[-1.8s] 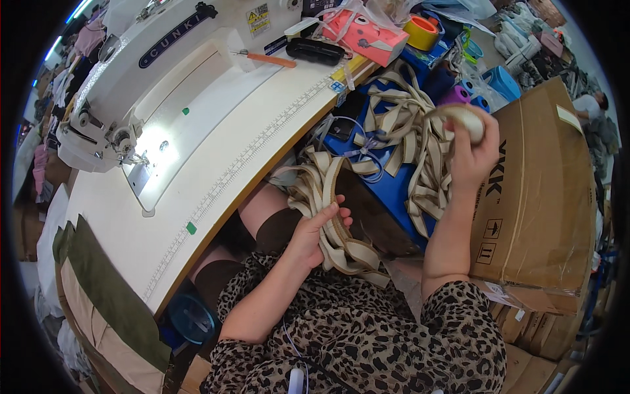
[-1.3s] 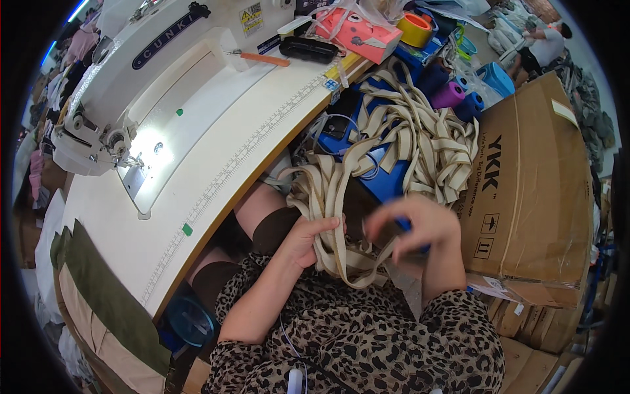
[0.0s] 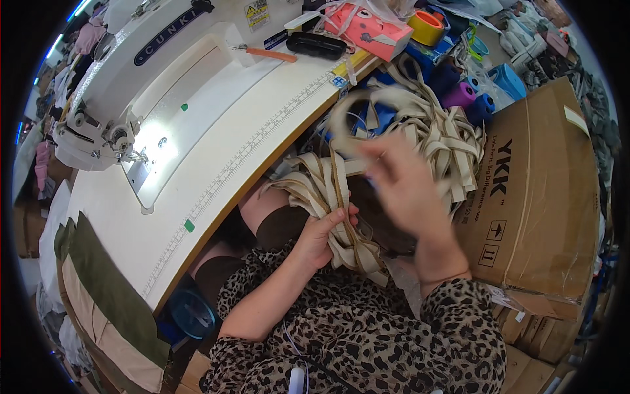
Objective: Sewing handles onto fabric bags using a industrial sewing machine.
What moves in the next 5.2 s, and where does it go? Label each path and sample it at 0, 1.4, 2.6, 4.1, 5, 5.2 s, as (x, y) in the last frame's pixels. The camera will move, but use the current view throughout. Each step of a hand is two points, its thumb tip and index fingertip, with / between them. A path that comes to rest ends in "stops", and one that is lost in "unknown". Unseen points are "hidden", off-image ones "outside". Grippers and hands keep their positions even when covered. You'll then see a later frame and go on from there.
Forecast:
bundle of cream straps with tan edges: (333, 209) (339, 214) (346, 232) (227, 134) (241, 91) (241, 91)
left hand: (344, 212)/(348, 199) (347, 209)/(353, 207) (366, 253)/(366, 234) (205, 84)/(214, 86) (209, 117)/(195, 101) (210, 142)/(197, 113)
right hand: (380, 164)/(373, 147) (448, 172)/(438, 158) (383, 226)/(334, 201) (224, 186)/(198, 115) (292, 128)/(287, 110) (426, 139)/(439, 131)

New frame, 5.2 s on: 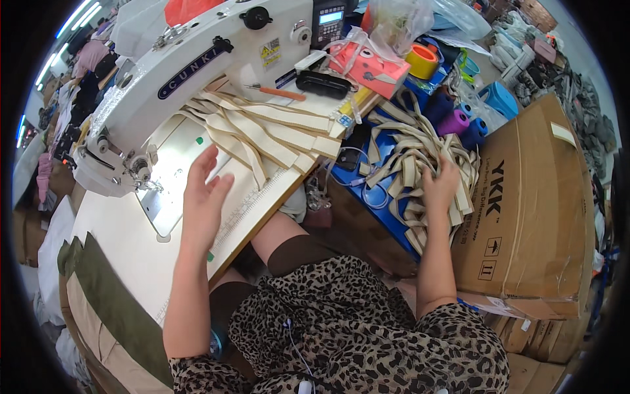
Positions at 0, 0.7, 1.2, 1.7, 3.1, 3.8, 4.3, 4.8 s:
bundle of cream straps with tan edges: hidden (330, 242) (310, 255) (329, 252) (352, 259) (341, 258) (332, 256) (349, 239)
left hand: (229, 177)/(214, 148) (335, 231)/(347, 219) (314, 231)/(328, 226) (337, 234)/(350, 228) (351, 239)/(368, 241) (354, 241)/(362, 234) (340, 240)/(347, 232) (360, 238)/(357, 223)
right hand: (425, 169)/(437, 160) (359, 275)/(354, 267) (458, 176)/(462, 174) (402, 225)/(397, 218) (382, 252)/(371, 254) (402, 241)/(409, 226) (414, 246)/(417, 233) (362, 236)/(374, 217)

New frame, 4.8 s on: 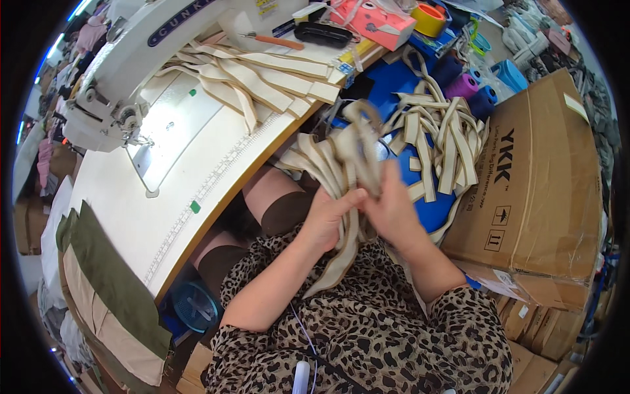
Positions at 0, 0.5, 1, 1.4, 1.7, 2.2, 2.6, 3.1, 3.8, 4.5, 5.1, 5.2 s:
bundle of cream straps with tan edges: (346, 192) (333, 198) (317, 207) (323, 207) (345, 211) (314, 200) (321, 200) (325, 204) (335, 211) (335, 206) stops
left hand: (359, 191)/(356, 175) (342, 186)/(344, 173) (321, 187)/(326, 182) (328, 190)/(334, 188) (345, 207)/(362, 205) (307, 176)/(315, 171) (322, 181)/(328, 176) (330, 186)/(333, 183) (341, 199)/(342, 190) (341, 192)/(345, 190) (344, 195)/(344, 192) (346, 196)/(346, 194)
right hand: (361, 190)/(375, 170) (336, 219)/(343, 181) (415, 193)/(423, 177) (415, 215)/(424, 216) (331, 289)/(350, 280) (451, 140)/(460, 136) (444, 134)/(448, 134) (444, 132)/(449, 123) (432, 112)/(430, 104) (376, 203)/(363, 200) (455, 116)/(462, 113) (475, 110)/(481, 107)

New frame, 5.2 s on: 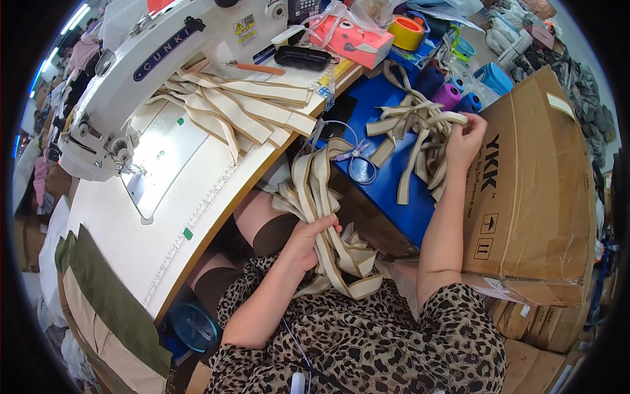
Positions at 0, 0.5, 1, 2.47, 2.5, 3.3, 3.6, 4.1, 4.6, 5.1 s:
bundle of cream straps with tan edges: (323, 227) (331, 228) (339, 226) (216, 183) (215, 182) (235, 160) (250, 144) (240, 125) (225, 144) (225, 144)
left hand: (332, 216)/(333, 214) (331, 213)/(337, 211) (356, 242)/(355, 223) (188, 213)/(180, 194) (196, 214)/(172, 197) (199, 140)/(180, 127) (209, 111)/(196, 96) (198, 309)/(187, 280) outside (229, 390)/outside
right hand: (457, 120)/(463, 117) (386, 202)/(386, 199) (386, 229)/(356, 221) (143, 96)/(146, 79) (143, 96)/(145, 78) (194, 137)/(184, 124) (215, 109)/(206, 94) (233, 88)/(219, 78) (306, 111)/(284, 96) (316, 173)/(294, 165)

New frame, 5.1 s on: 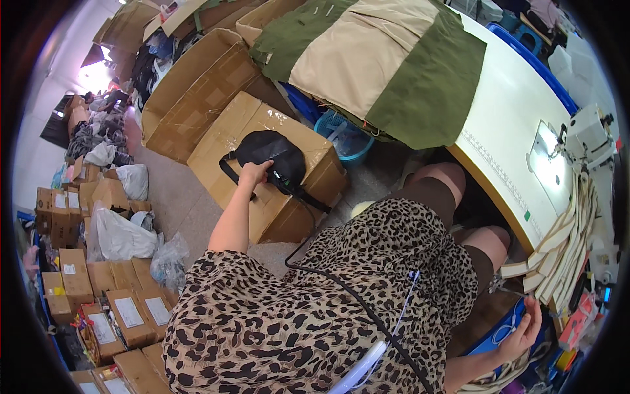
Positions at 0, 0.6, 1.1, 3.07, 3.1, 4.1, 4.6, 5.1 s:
black waist bag: (271, 158) (269, 166) (320, 173) (500, 371) (498, 370) (516, 367) stops
left hand: (272, 162)/(264, 176) (257, 151)/(256, 157) (278, 148)/(263, 152) (459, 345)/(457, 338) (458, 343)/(456, 338) (423, 153)/(443, 105) (423, 162)/(449, 118) (456, 164)/(470, 141)
right hand: (528, 316)/(536, 300) (511, 298)/(518, 284) (459, 279)/(466, 263) (502, 389)/(503, 378) (503, 386)/(503, 378) (538, 274)/(551, 255) (531, 254)/(542, 242) (545, 277)/(558, 251)

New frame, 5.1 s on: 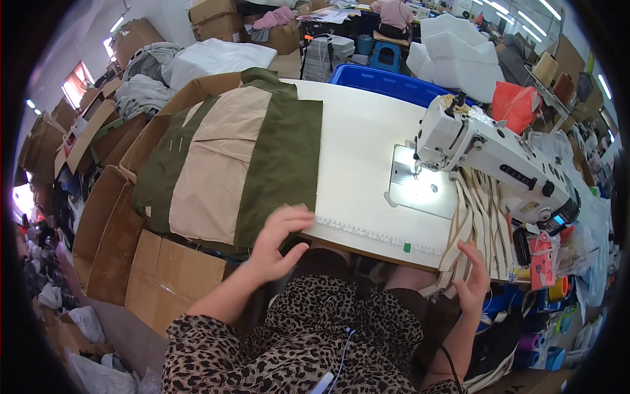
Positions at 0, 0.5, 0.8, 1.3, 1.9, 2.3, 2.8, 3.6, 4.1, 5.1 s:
left hand: (310, 251)/(313, 226) (424, 332)/(424, 339) (399, 350)/(399, 353) (379, 350)/(379, 352) (368, 332)/(371, 334) (365, 336)/(366, 341) (367, 336)/(367, 342) (370, 324)/(372, 330) (363, 327)/(366, 334) (355, 320)/(360, 331)
right hand: (452, 284)/(457, 254) (348, 367)/(306, 364) (317, 327)/(280, 335) (320, 307)/(287, 309) (311, 315)/(281, 315) (299, 331)/(273, 327) (306, 328)/(278, 325) (304, 317)/(279, 315) (306, 319)/(280, 316) (287, 311)/(265, 308)

